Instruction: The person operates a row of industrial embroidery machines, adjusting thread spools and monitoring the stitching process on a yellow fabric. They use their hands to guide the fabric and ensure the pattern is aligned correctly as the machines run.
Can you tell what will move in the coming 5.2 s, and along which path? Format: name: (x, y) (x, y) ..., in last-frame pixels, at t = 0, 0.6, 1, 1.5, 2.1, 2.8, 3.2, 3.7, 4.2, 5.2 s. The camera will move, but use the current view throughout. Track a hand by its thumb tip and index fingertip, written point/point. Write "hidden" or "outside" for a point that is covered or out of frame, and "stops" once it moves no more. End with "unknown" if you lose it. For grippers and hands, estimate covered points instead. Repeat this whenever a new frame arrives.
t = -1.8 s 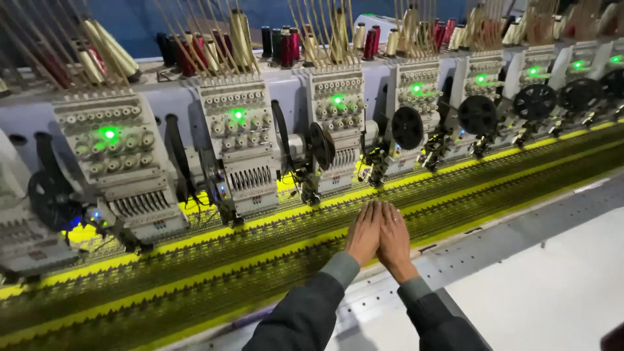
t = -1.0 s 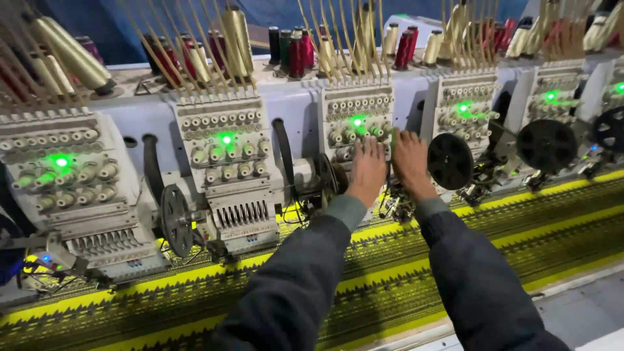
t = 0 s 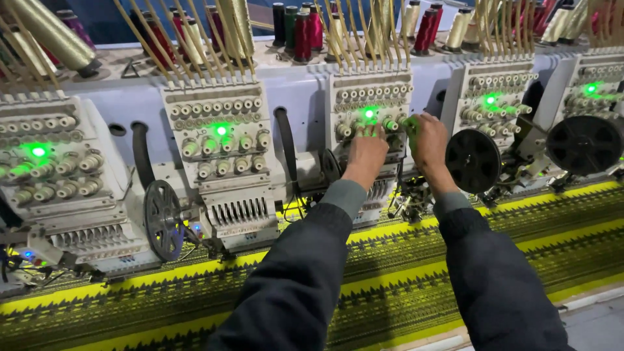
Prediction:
left hand: (375, 153)/(381, 136) (377, 150)/(384, 132) (376, 153)/(384, 132) (383, 151)/(385, 136) (376, 169)/(388, 137) (381, 152)/(387, 133) (382, 148)/(389, 131) (389, 152)/(388, 130) (383, 153)/(386, 130) (380, 155)/(388, 135)
right hand: (405, 126)/(409, 125) (397, 126)/(400, 119) (395, 125)/(397, 122) (407, 88)/(404, 90) (406, 86)/(398, 80) (392, 139)/(398, 141) (391, 145)/(394, 149) (387, 148)/(388, 148) (393, 154)/(389, 144) (404, 122)/(404, 114)

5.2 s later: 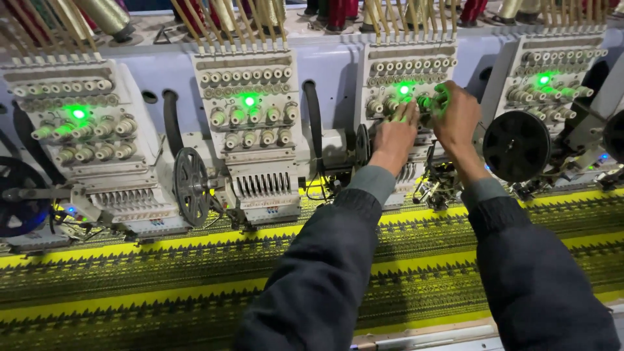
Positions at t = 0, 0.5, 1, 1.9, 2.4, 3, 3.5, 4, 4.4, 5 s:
left hand: (406, 134)/(418, 113) (390, 135)/(417, 114) (388, 133)/(419, 111) (402, 134)/(413, 117) (366, 160)/(360, 123) (272, 153)/(274, 138) (274, 148)/(277, 137) (277, 141)/(281, 138) stops
right hand: (437, 100)/(438, 91) (440, 58)/(438, 64) (443, 68)/(443, 66) (433, 102)/(436, 106) (380, 132)/(385, 128) (310, 121)/(311, 115) (308, 119)/(308, 110) (305, 117)/(306, 109) stops

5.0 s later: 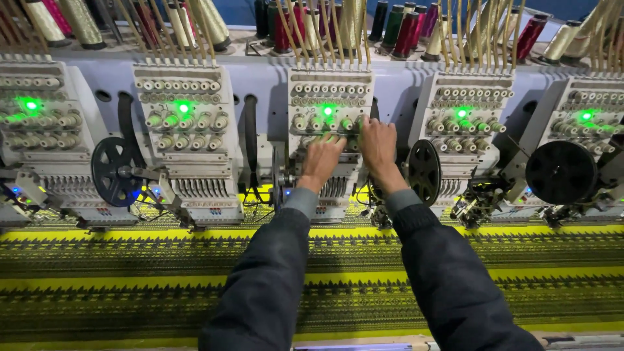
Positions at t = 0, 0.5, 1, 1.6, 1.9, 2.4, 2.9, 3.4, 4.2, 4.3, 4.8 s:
left hand: (335, 147)/(341, 145) (337, 148)/(337, 149) (338, 149)/(336, 152) (338, 149)/(336, 155) (345, 147)/(340, 154) (347, 147)/(348, 145) (353, 150)/(350, 149) (343, 148)/(348, 144) stops
right hand: (365, 132)/(366, 121) (360, 132)/(357, 121) (352, 131)/(353, 125) (352, 132)/(353, 126) (352, 133)/(353, 126) (356, 87)/(355, 87) (356, 90)/(353, 90) (366, 147)/(366, 147) (361, 150)/(364, 143) (357, 146)/(360, 141) (349, 156)/(355, 157)

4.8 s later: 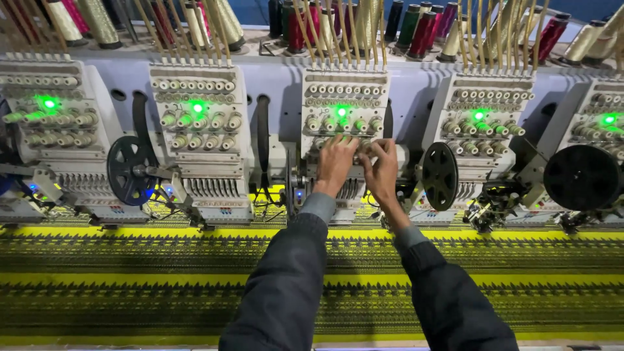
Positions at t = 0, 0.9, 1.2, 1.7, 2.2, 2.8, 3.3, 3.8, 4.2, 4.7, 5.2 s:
thin embroidery thread: (362, 151) (370, 153) (367, 129) (371, 172) (368, 201) (358, 220) (344, 212) (339, 210) (343, 209) (334, 177) (342, 221)
left hand: (353, 148)/(354, 144) (352, 151)/(354, 145) (349, 147)/(352, 147) (346, 150)/(348, 147) (347, 150)/(348, 144) (344, 150)/(351, 144) (342, 149)/(352, 144) (341, 155)/(354, 148) (344, 157)/(354, 146) (335, 155)/(352, 143) (334, 194)/(344, 195)
right hand: (358, 155)/(364, 156) (367, 166)/(367, 153) (368, 132)/(371, 130) (368, 176)/(374, 175) (363, 207)/(367, 208) (355, 229)/(354, 225) (341, 209)/(340, 208) (337, 208)/(336, 209) (343, 211)/(342, 221) (333, 176)/(334, 179) (337, 248)/(341, 249)

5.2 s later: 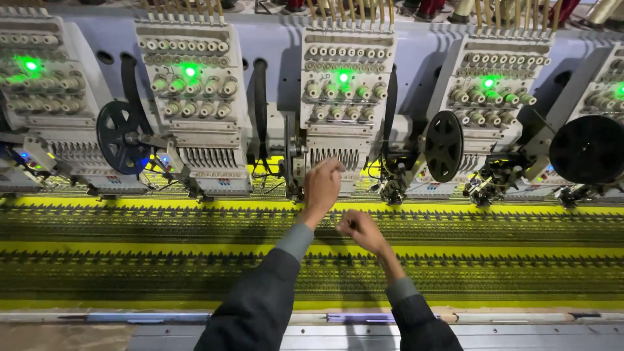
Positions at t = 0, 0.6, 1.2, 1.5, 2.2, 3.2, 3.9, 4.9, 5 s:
thin embroidery thread: (342, 198) (343, 210) (348, 240) (347, 220) (347, 227) (349, 222) (353, 221) (346, 224) (347, 224)
left hand: (334, 170)/(345, 172) (337, 192)/(338, 191) (339, 200)/(343, 200) (332, 199)/(333, 196) (337, 207)/(340, 206) (341, 210)/(341, 210) (343, 213)/(344, 214) (338, 209)/(344, 212) (339, 208)/(346, 213)
right hand: (336, 225)/(340, 226) (347, 220)/(351, 221) (351, 274)/(352, 286) (353, 236)/(354, 235) (353, 244)/(355, 250) (352, 230)/(356, 237) (362, 225)/(361, 235) (351, 238)/(350, 246) (351, 235)/(350, 243)

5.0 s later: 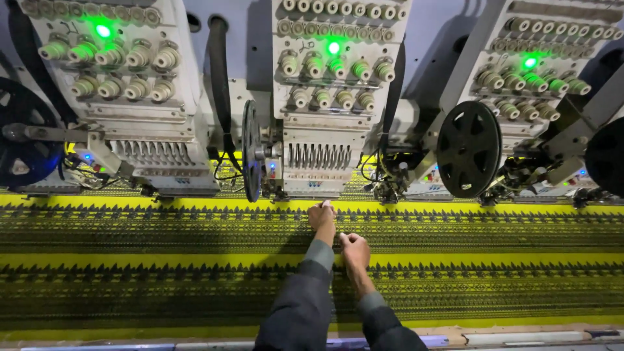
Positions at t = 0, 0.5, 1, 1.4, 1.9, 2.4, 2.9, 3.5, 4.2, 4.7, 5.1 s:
thin embroidery thread: (335, 220) (335, 227) (339, 215) (343, 217) (375, 237) (421, 243) hidden hidden hidden hidden hidden
left hand: (328, 202)/(335, 208) (336, 249)/(336, 253) (337, 198)/(334, 193) (339, 227)/(343, 228) (372, 245)/(380, 236) (421, 246)/(419, 247) (401, 324)/(402, 324) (313, 184)/(316, 184) (334, 75)/(341, 58) (348, 71)/(343, 60) (360, 67)/(342, 62)
right hand: (339, 235)/(339, 242) (335, 220)/(332, 218) (341, 230)/(339, 226) (345, 215)/(343, 211) (381, 234)/(371, 236) (424, 245)/(418, 234) (406, 252)/(416, 234) (359, 232)/(359, 232) (325, 221)/(321, 218) (326, 224)/(323, 221) (322, 216)/(319, 210)

